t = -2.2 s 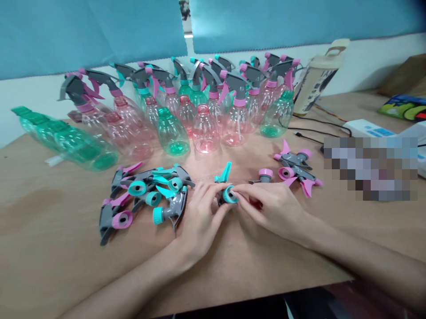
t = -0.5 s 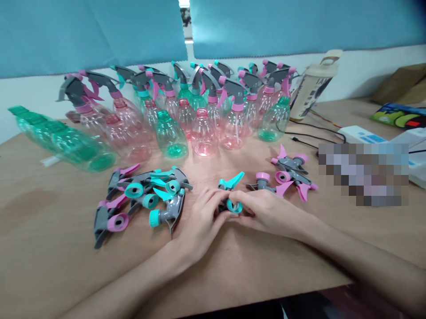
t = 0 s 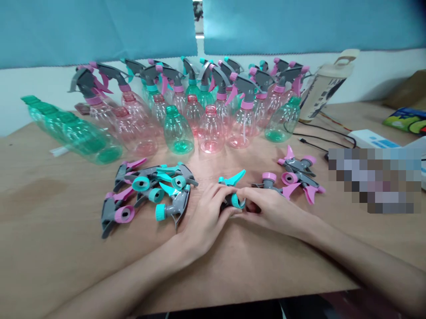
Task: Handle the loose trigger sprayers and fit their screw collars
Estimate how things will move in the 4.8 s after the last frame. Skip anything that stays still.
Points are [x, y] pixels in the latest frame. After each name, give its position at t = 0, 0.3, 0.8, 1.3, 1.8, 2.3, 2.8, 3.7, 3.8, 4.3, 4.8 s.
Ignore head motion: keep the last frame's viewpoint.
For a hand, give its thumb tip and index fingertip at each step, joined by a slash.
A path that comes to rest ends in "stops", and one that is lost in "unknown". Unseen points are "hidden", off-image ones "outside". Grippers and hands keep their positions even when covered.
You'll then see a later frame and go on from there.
right hand: [236, 213]/[240, 208] [237, 213]/[243, 208] [242, 200]/[248, 202] [246, 205]/[242, 202] [248, 202]/[240, 199] [248, 204]/[245, 202] [248, 204]/[242, 201] [245, 206]/[241, 200] [245, 206]/[241, 201] [245, 206]/[241, 201] [244, 204]/[239, 203]

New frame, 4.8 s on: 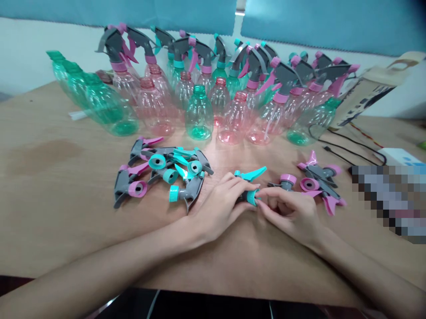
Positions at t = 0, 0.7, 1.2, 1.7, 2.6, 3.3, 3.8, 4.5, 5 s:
teal and grey trigger sprayer: [248, 191] [244, 187] [248, 191] [233, 179] [149, 160] [153, 166] [153, 158] stops
pink and grey trigger sprayer: [286, 187] [286, 187] [286, 187] [286, 187] [286, 187] [286, 187] [286, 187] [291, 195] [244, 194]
left hand: [253, 206]/[260, 193] [250, 202]/[258, 187] [254, 206]/[264, 190] [239, 201]/[252, 180] [139, 179]/[147, 165] [130, 173]/[149, 170] [204, 226]/[220, 227] [304, 189]/[287, 178] [250, 194]/[252, 174]
right hand: [261, 200]/[256, 198] [263, 200]/[256, 193] [261, 201]/[259, 199] [265, 205]/[256, 200] [251, 203]/[245, 199] [250, 205]/[245, 202] unknown

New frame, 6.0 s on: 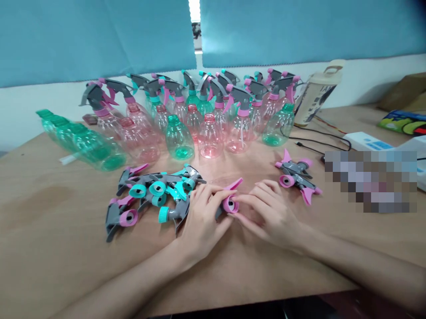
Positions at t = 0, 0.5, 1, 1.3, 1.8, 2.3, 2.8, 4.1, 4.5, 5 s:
left hand: [230, 209]/[236, 195] [233, 207]/[235, 194] [229, 207]/[231, 195] [230, 210]/[236, 198] [231, 212]/[237, 200] [235, 213]/[240, 203] [234, 210]/[237, 198] stops
right hand: [238, 210]/[236, 203] [233, 223]/[230, 202] [235, 219]/[229, 201] [239, 218]/[232, 206] [234, 220]/[236, 204] [237, 220]/[237, 209] [237, 225]/[239, 224] [242, 210]/[234, 204] [242, 213]/[235, 205] [239, 211]/[233, 205]

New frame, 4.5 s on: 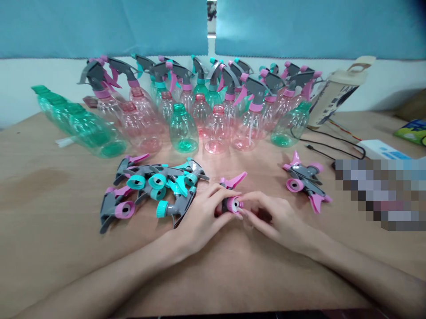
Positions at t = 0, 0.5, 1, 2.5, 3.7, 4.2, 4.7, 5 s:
pink and grey trigger sprayer: [230, 198] [229, 200] [231, 199] [236, 197] [137, 161] [154, 168] [162, 161] [162, 161]
pink and grey trigger sprayer: [310, 188] [310, 188] [310, 188] [310, 188] [310, 188] [310, 188] [310, 188] [293, 190]
pink and grey trigger sprayer: [302, 171] [302, 171] [302, 171] [302, 171] [302, 171] [302, 171] [302, 171] [286, 170]
left hand: [239, 214]/[242, 197] [236, 212]/[241, 199] [240, 215]/[243, 199] [240, 214]/[249, 199] [127, 189]/[130, 163] [147, 201]/[158, 183] [227, 217]/[232, 208] [244, 223]/[249, 214]
right hand: [245, 215]/[237, 206] [242, 213]/[236, 206] [245, 214]/[238, 206] [243, 209]/[240, 208] [242, 222]/[237, 223] [257, 215]/[253, 210] [291, 199]/[296, 161] [277, 197]/[276, 170]

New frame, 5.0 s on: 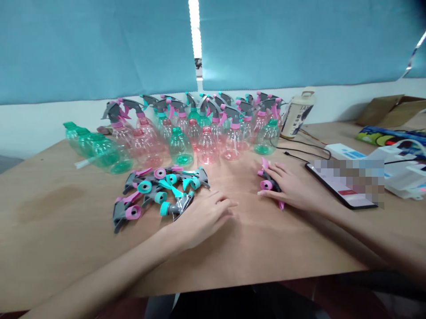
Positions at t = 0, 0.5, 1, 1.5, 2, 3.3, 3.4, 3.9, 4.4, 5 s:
pink and grey trigger sprayer: [274, 189] [242, 217] [237, 210] [225, 208] [215, 201] [216, 204] [216, 204] [214, 202] [213, 202] [212, 199]
pink and grey trigger sprayer: [268, 173] [227, 191] [227, 193] [240, 181] [246, 180] stops
left hand: [231, 214]/[236, 208] [236, 227]/[235, 210] [228, 212]/[236, 214] [233, 229]/[224, 211] [219, 208]/[222, 196] [219, 211]/[223, 199] [219, 212]/[223, 200] [215, 207]/[218, 201] [215, 206]/[218, 201] [215, 202]/[217, 196]
right hand: [261, 195]/[259, 173] [223, 209]/[213, 189] [232, 193]/[219, 184] [239, 180]/[237, 178] [243, 177]/[239, 174] [223, 216]/[220, 205] [224, 217]/[221, 205] [224, 212]/[219, 200] [226, 213]/[220, 202] [227, 206]/[216, 200]

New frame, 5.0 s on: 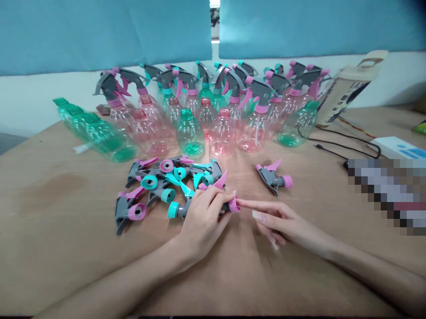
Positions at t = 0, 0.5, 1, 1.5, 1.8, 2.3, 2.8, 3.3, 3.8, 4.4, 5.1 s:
pink and grey trigger sprayer: [228, 202] [232, 206] [236, 208] [237, 211] [239, 212] [236, 206] [239, 208] stops
small white ring gasket: hidden hidden [243, 213] [247, 216] [249, 217] [262, 214] [249, 207] [247, 213] [246, 215] [247, 216] hidden
left hand: [232, 206]/[235, 199] [233, 214]/[240, 204] [236, 215]/[244, 208] [246, 225]/[247, 214] [248, 227]/[249, 214] [238, 219]/[243, 209] [241, 221]/[246, 207] [242, 221]/[246, 209] [241, 222]/[246, 208] [241, 221]/[249, 209] [248, 225]/[251, 209]
right hand: [250, 216]/[233, 202] [246, 221]/[237, 207] [246, 224]/[242, 212] [254, 222]/[249, 221] [259, 219]/[249, 218] [272, 206]/[266, 216] [263, 217]/[255, 216] [257, 216]/[254, 216] [255, 217]/[249, 218] [254, 222]/[247, 214] [256, 222]/[252, 216]

